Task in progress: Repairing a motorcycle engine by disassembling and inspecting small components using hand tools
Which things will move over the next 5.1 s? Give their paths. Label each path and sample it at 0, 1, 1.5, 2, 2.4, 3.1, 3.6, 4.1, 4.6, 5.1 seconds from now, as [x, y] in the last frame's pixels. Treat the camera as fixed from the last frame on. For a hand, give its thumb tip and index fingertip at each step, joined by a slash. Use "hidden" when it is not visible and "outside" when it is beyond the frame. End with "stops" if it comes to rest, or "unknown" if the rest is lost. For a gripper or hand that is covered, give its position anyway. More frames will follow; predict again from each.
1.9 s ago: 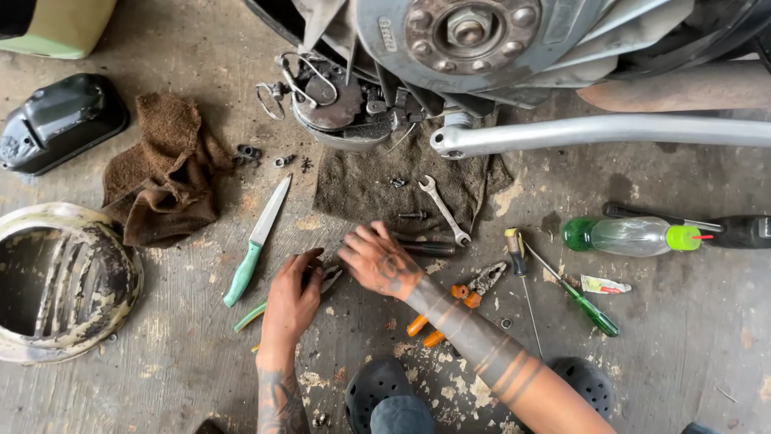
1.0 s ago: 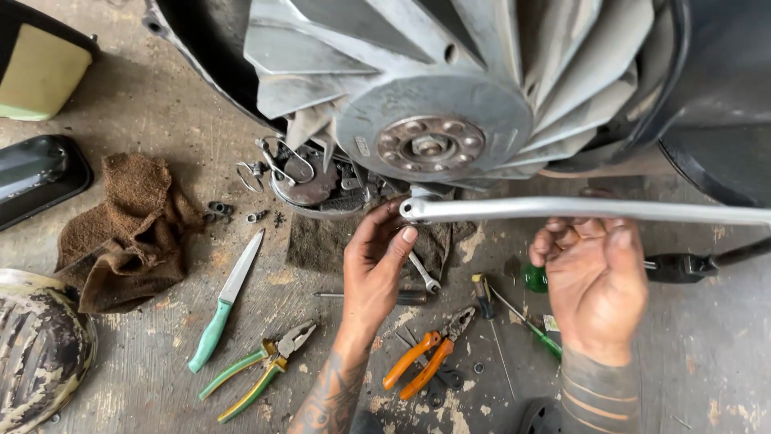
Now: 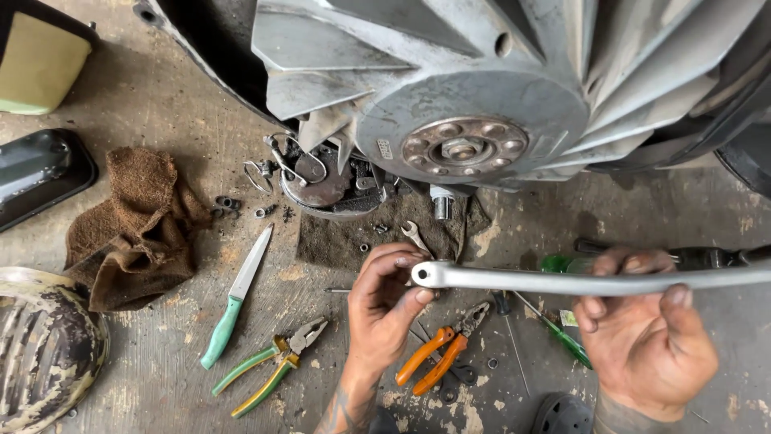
silver kick-start lever: [596, 285] [437, 336] [477, 343] [511, 342] [512, 336] stops
small metal ring: hidden hidden hidden [495, 244] [495, 244] [495, 244] [496, 246] [508, 252] [527, 252] [513, 270]
left hand: [429, 291]/[418, 262] [334, 305]/[328, 285] [393, 313]/[404, 246] [356, 320]/[372, 254] [359, 323]/[371, 284] [386, 299]/[378, 230] [390, 316]/[373, 247] [396, 318]/[382, 255] [404, 317]/[398, 255] [437, 289]/[426, 279]
right hand: [673, 292]/[638, 270] [416, 348]/[403, 338] [433, 352]/[412, 338] [446, 353]/[423, 342] [430, 364]/[414, 354] [434, 310]/[464, 231] [478, 336]/[468, 255] [501, 327]/[484, 254] [522, 326]/[487, 255] [469, 274]/[472, 253]

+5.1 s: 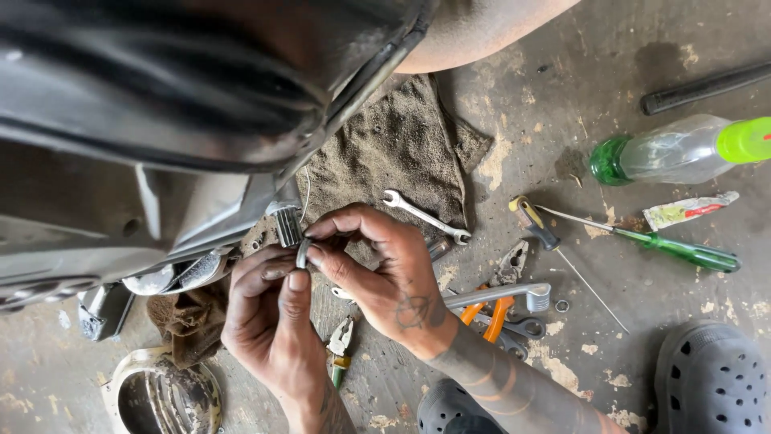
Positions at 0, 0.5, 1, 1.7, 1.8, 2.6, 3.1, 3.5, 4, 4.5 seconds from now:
small metal ring: [302, 253] [321, 276] [332, 294] [266, 272] [266, 276] hidden hidden hidden hidden hidden
plastic squirt bottle with green cap: [677, 152] [677, 152] [677, 152] [677, 152] [677, 152] [643, 158] [461, 252] [430, 243] [406, 236] [412, 234]
left hand: [301, 279]/[288, 272] [338, 289]/[333, 279] [330, 309]/[333, 305] [285, 274]/[286, 272] [286, 278]/[287, 277] [341, 226]/[328, 222] [329, 234]/[320, 225] [326, 229]/[316, 217] [334, 232]/[319, 216] [331, 234]/[313, 213]
right hand: [312, 259]/[310, 236] [344, 275]/[339, 267] [368, 289]/[360, 279] [447, 196]/[463, 168] [444, 201]/[454, 174] [592, 178]/[649, 140] [443, 296]/[440, 231] [408, 289]/[422, 212] [385, 288]/[403, 220] [393, 292]/[408, 218]

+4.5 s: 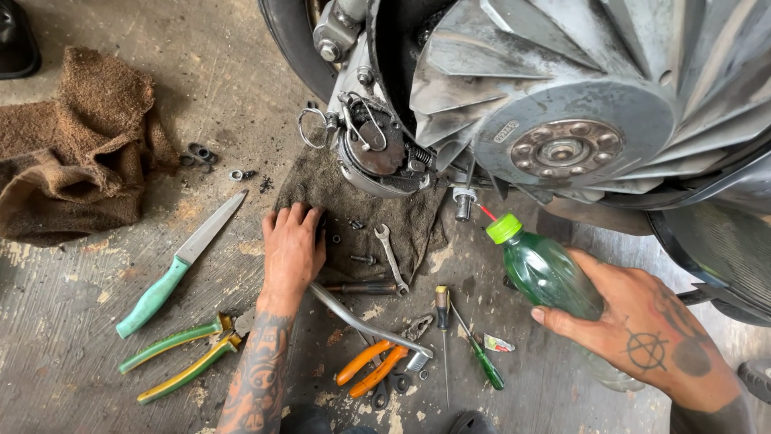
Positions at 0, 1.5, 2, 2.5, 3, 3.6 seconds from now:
plastic squirt bottle with green cap: [554, 289] [630, 259] [632, 259] [660, 252] [741, 250] [634, 256]
left hand: [319, 234]/[316, 204] [310, 232]/[309, 208] [310, 231]/[310, 213] [306, 232]/[304, 218] [307, 225]/[310, 215] [342, 236]/[330, 205]
right hand: [543, 319]/[555, 280] [619, 307]/[613, 235] [625, 310]/[624, 234] [668, 308]/[654, 229] outside/[754, 185] [619, 299]/[600, 232]

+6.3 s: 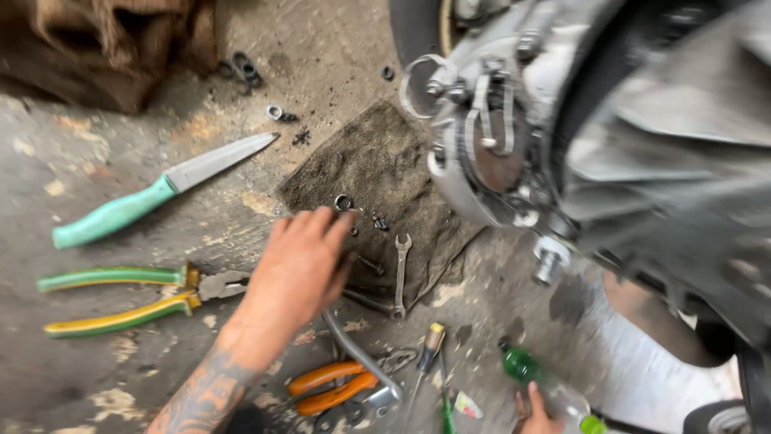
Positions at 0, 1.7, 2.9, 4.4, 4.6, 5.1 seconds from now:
plastic squirt bottle with green cap: [552, 392] [512, 412] stops
brown terry rag: [102, 48] [102, 48] [432, 242] [417, 233] [404, 233] [381, 245]
left hand: [343, 260]/[346, 212] outside [516, 308]/[566, 289] [518, 294]/[542, 263] [516, 295]/[542, 269] [468, 291]/[479, 284]
right hand: [534, 390]/[545, 388] [468, 430]/outside [553, 286]/[583, 262] [528, 273]/[545, 254] [503, 253]/[488, 233] [489, 303]/[499, 297]

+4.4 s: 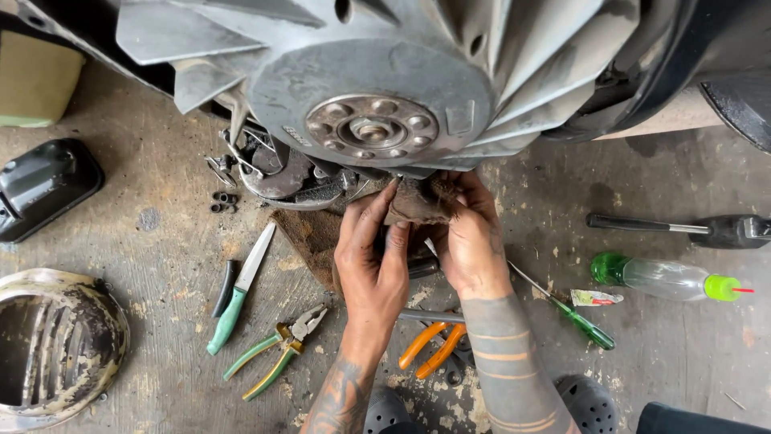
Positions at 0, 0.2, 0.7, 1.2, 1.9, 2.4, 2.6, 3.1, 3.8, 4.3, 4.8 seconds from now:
brown terry rag: [404, 207] [400, 214] [389, 235] [383, 215] [363, 210] [369, 213] [366, 222] [373, 231] [379, 226] [386, 224] [369, 215]
left hand: [403, 220]/[395, 187] [397, 223]/[391, 193] [379, 242]/[378, 233] [383, 226]/[378, 193] [400, 219]/[386, 183] [382, 212]/[383, 187] [376, 220]/[379, 196] [398, 255]/[382, 213] [394, 232]/[390, 198] [399, 224]/[390, 202] [414, 218]/[412, 186]
right hand: [434, 189]/[438, 163] [424, 185]/[415, 176] [456, 226]/[453, 216] [415, 224]/[401, 189] [412, 203]/[416, 184] [410, 204]/[429, 192] [404, 205]/[427, 190] [424, 216]/[438, 202] [428, 218]/[434, 208] [424, 202]/[433, 206] [429, 211]/[435, 198]

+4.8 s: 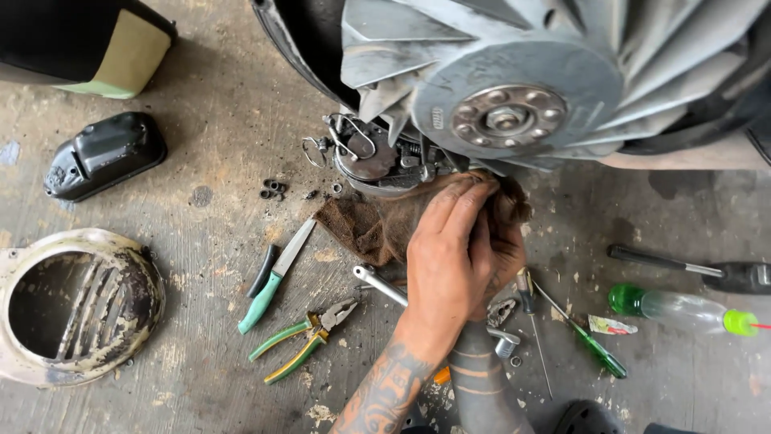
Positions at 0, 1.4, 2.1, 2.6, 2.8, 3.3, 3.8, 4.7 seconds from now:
brown terry rag: [407, 219] [408, 217] [406, 222] [406, 216] [404, 214] [404, 220] [458, 209] [424, 196]
left hand: [487, 212]/[491, 183] [480, 214]/[476, 185] [479, 220]/[467, 189] [467, 220]/[458, 195] [466, 217]/[466, 194] [466, 222]/[474, 195] [479, 226]/[457, 197] [464, 219]/[447, 193]
right hand: [481, 216]/[487, 205] [467, 208]/[476, 203] [473, 214]/[486, 208] [462, 208]/[476, 209] [455, 213]/[466, 211] [448, 218]/[458, 210] [452, 218]/[455, 209] [456, 240]/[465, 206]

